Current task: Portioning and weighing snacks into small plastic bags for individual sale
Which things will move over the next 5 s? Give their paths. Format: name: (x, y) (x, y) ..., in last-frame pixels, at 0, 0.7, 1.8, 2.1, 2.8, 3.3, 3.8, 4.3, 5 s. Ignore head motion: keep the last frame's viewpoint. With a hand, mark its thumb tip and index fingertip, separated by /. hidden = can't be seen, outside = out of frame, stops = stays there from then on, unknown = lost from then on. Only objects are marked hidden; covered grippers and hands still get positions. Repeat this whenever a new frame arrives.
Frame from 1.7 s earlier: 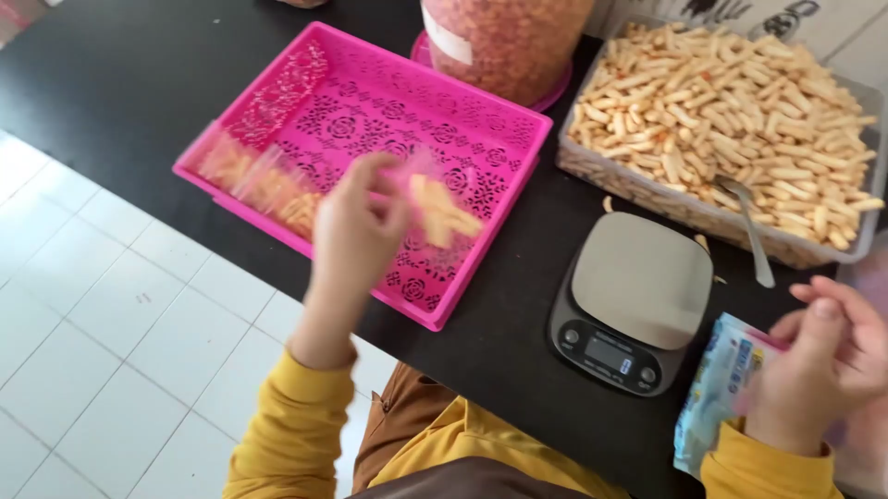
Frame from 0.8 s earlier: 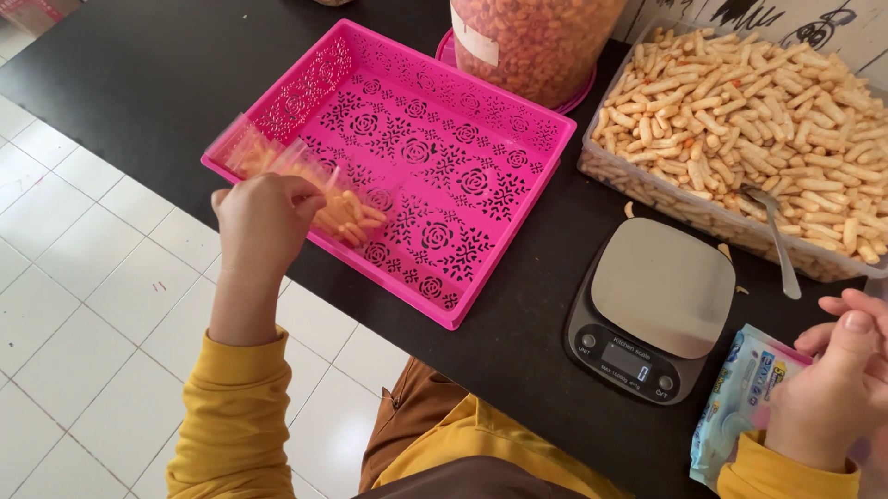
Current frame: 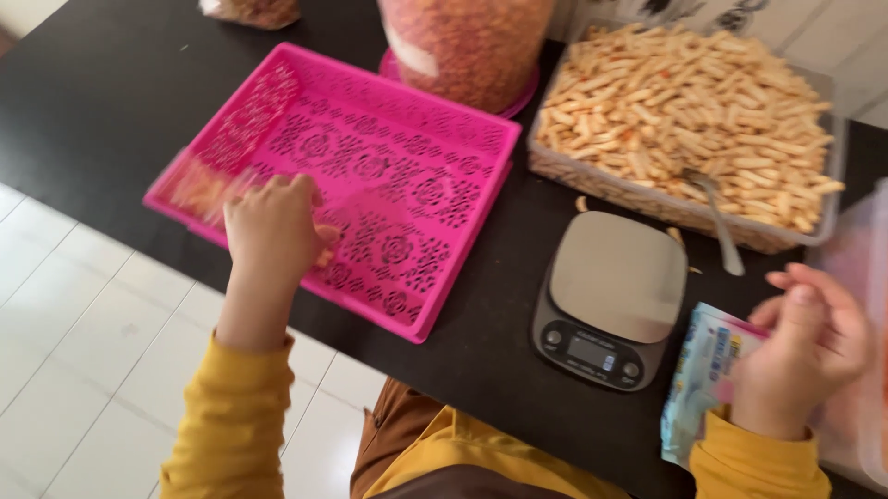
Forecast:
small clear zip bag of snack sticks: (320, 245) (301, 227) stops
small clear zip bag: hidden hidden (862, 287) (723, 156) (734, 75) (704, 106) (708, 106) (671, 99) (649, 98)
metal spoon: (717, 218) (717, 218) (717, 218) (717, 218) (717, 218) (717, 218) (717, 218) (717, 218) (768, 164)
left hand: (341, 237)/(312, 204) (607, 137)/(609, 132) (621, 120)/(626, 120) (732, 116)/(745, 89) (708, 86)/(691, 79) (700, 93)/(714, 71) (699, 152)/(759, 29) (705, 133)/(715, 63) (676, 119)/(677, 65)
right hand: (803, 289)/(794, 273) (854, 366)/(828, 350) outside (754, 141)/(760, 129) (776, 67)/(779, 43) (722, 95)/(709, 87) (739, 95)/(716, 71) (766, 106)/(761, 89) (879, 152)/(786, 148)

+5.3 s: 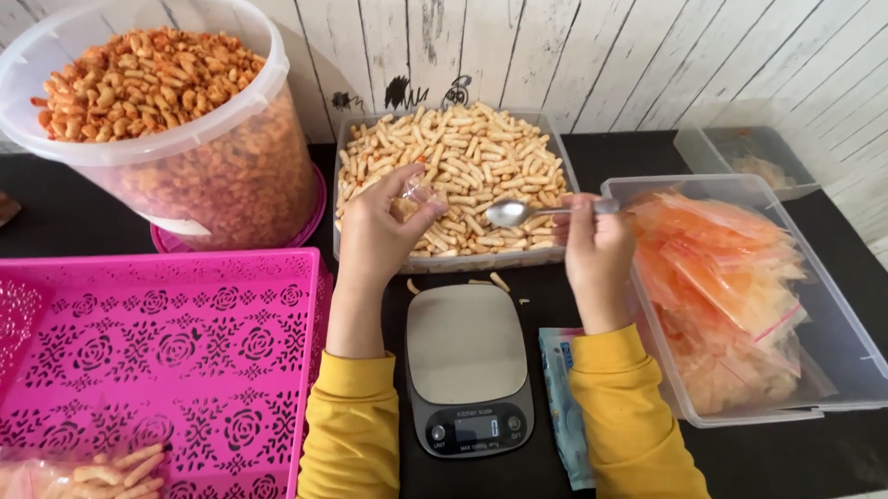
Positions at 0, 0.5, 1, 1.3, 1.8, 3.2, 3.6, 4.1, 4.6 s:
small clear zip bag: (412, 200) (416, 199) (424, 204) (431, 209) (436, 209) (421, 208) (432, 214) (443, 216) (418, 202)
metal spoon: (545, 211) (523, 210) (534, 208) (552, 192) (508, 190) (537, 229) (549, 193) (497, 194) (546, 225)
left hand: (441, 208)/(421, 167) (439, 211)/(421, 168) (447, 221)/(432, 173) (454, 232)/(442, 180) (477, 228)/(460, 175) (450, 213)/(432, 171) (471, 231)/(446, 177) (488, 239)/(464, 174) (460, 215)/(428, 161)
right hand: (584, 199)/(566, 203) (557, 207)/(538, 208) (572, 200)/(553, 205) (597, 167)/(573, 186) (533, 174)/(514, 183) (572, 217)/(554, 225) (603, 172)/(578, 188) (506, 175)/(497, 185) (578, 204)/(567, 217)

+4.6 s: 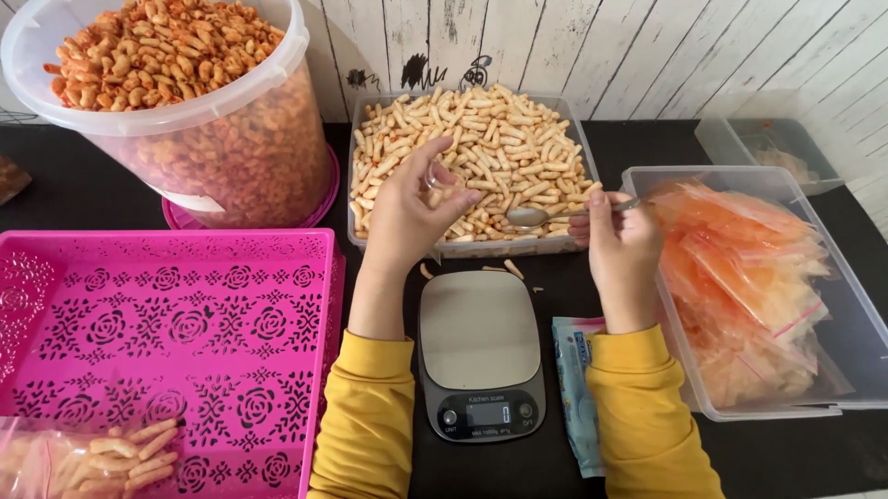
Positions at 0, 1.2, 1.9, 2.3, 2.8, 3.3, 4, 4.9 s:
small clear zip bag: (437, 186) (425, 183) (449, 187) (450, 189) (419, 177) stops
metal spoon: (566, 213) (539, 208) (548, 178) (537, 183) (567, 190) (548, 194) (540, 187) (552, 205)
left hand: (480, 201)/(449, 144) (464, 194)/(434, 140) (489, 208)/(454, 144) (496, 204)/(461, 137) (461, 183)/(418, 127) (462, 184)/(419, 128) (460, 186)/(415, 129) (461, 176)/(421, 115)
right hand: (602, 193)/(589, 206) (570, 203)/(557, 205) (589, 163)/(576, 177) (571, 185)/(555, 185) (598, 181)/(590, 186) (584, 187)/(573, 192) (576, 186)/(565, 190) (570, 204)/(566, 202)

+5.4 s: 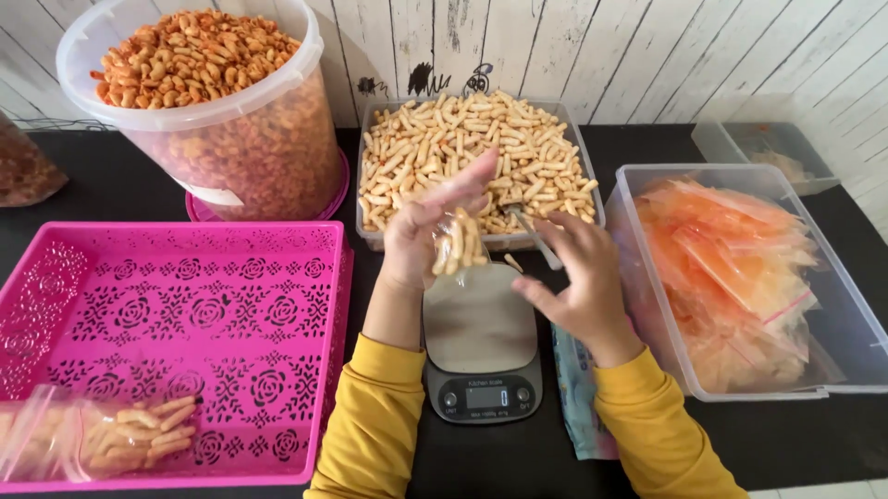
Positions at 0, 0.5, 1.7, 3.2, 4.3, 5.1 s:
small clear zip bag: (457, 243) (490, 332) (486, 318) (154, 433) (192, 408) (186, 420)
left hand: (441, 215)/(492, 155) (497, 300)/(494, 289) (431, 272)/(414, 256) (123, 443)/(121, 453) (171, 421)/(162, 408) (164, 429)/(147, 423)
right hand: (508, 280)/(533, 219) (506, 296)/(507, 291) (555, 286)/(552, 290) (560, 293)/(563, 291) stops

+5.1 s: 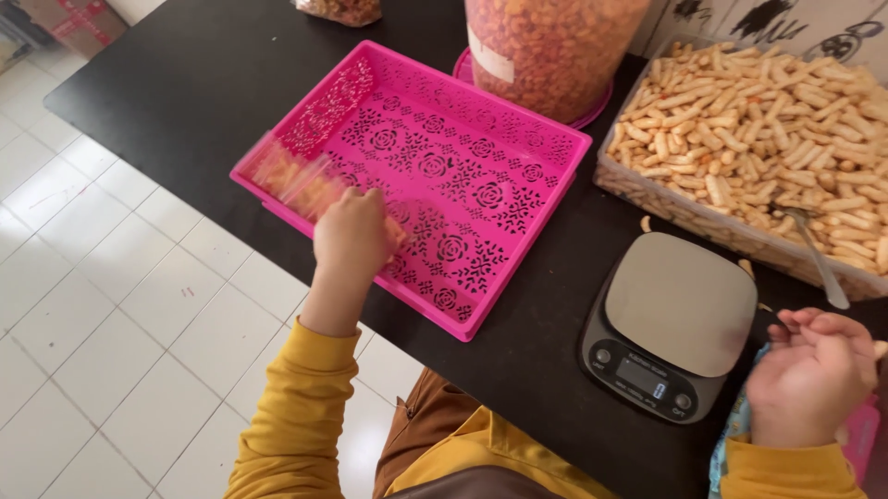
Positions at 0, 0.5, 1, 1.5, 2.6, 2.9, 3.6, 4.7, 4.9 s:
small clear zip bag: (393, 233) (373, 221) stops
small clear zip bag: hidden hidden hidden hidden hidden hidden outside (798, 145) (817, 112)
left hand: (383, 228)/(374, 217) (709, 203)/(705, 197) (677, 157)/(669, 161) (676, 159)/(667, 163) (674, 163)/(666, 165) (672, 163)/(664, 167) (701, 148)/(703, 152) (797, 136)/(813, 128) (806, 130)/(794, 116)
right hand: (803, 339)/(819, 331) (786, 325)/(786, 312) outside outside outside outside outside (832, 116)/(833, 102) (877, 95)/(885, 69)

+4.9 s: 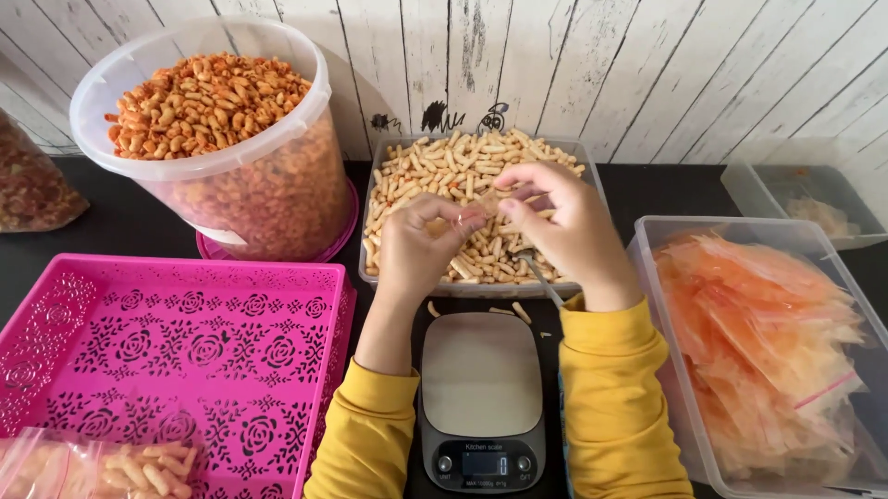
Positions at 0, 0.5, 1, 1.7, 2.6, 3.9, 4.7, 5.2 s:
small clear zip bag: (480, 216) (473, 227) (436, 207) (432, 207) (436, 211) (473, 228) (446, 216) (448, 217)
metal spoon: (544, 281) (544, 281) (544, 281) (569, 210) (559, 224) (583, 208) (571, 220) (550, 224)
left hand: (486, 224)/(473, 217) (510, 249)/(484, 173) (471, 219)/(448, 183) (465, 217)/(441, 184) (463, 220)/(440, 192) (499, 258)/(482, 208) (486, 228)/(459, 192) (481, 229)/(455, 191)
right hand: (501, 203)/(495, 184) (498, 224)/(488, 216) (544, 256)/(552, 254) (570, 186)/(575, 194) (597, 204)/(583, 213) (634, 182)/(613, 199) (608, 194)/(595, 207) (583, 208)/(568, 217)

